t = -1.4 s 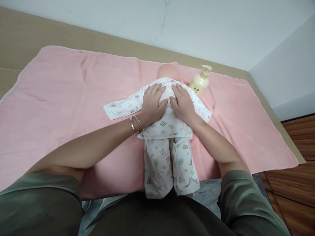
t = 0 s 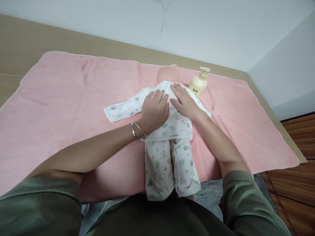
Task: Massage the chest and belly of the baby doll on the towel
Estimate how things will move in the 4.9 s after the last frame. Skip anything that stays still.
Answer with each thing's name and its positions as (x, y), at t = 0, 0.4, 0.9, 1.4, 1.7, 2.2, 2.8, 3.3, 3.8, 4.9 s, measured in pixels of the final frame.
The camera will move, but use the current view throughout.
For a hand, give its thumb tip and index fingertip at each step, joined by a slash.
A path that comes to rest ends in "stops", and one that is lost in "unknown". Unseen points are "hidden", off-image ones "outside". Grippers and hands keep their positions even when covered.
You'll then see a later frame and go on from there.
left hand: (168, 103)/(169, 95) (167, 102)/(168, 93) (168, 102)/(169, 94) (168, 105)/(170, 95) (167, 105)/(168, 91) (167, 105)/(169, 91) (164, 101)/(165, 90) (164, 100)/(166, 90) (183, 175)/(184, 165) (173, 169)/(194, 134)
right hand: (170, 100)/(170, 86) (171, 100)/(171, 89) (172, 100)/(170, 90) (172, 100)/(169, 91) (172, 101)/(169, 92) (171, 103)/(170, 90) (168, 103)/(165, 91) (167, 102)/(164, 91) (148, 220)/(136, 146) (168, 233)/(171, 191)

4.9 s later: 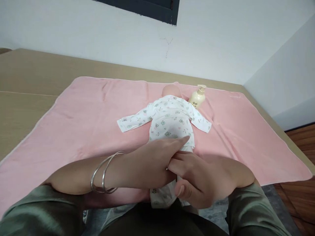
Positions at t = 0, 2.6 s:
left hand: (176, 171)/(193, 140) (187, 165)/(164, 181)
right hand: (172, 201)/(174, 188) (148, 213)/(164, 205)

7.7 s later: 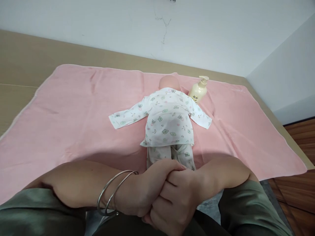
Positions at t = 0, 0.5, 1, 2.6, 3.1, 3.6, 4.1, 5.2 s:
left hand: (182, 167)/(172, 188) (176, 154)/(164, 167) (181, 71)/(194, 80) unknown
right hand: (142, 216)/(160, 206) (151, 188)/(163, 189) (186, 96)/(182, 93) (155, 135)/(151, 114) (165, 107)/(164, 94) (168, 105)/(169, 94) (168, 109)/(170, 96) (173, 103)/(175, 93)

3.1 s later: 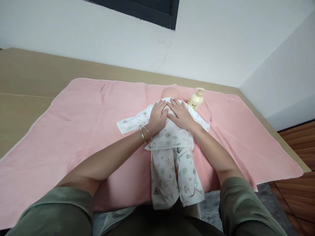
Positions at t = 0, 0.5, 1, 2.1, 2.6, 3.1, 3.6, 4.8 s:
left hand: (167, 109)/(170, 103) (165, 110)/(169, 105) (166, 112)/(168, 104) (173, 121)/(170, 109) (170, 117)/(168, 106) (170, 116)/(168, 106) (168, 113)/(168, 104) (170, 117)/(170, 107)
right hand: (167, 115)/(166, 103) (170, 113)/(171, 103) (170, 116)/(171, 105) (174, 111)/(176, 102) (173, 111)/(175, 104) (174, 112)/(174, 105) (174, 113)/(173, 107) (174, 111)/(176, 103)

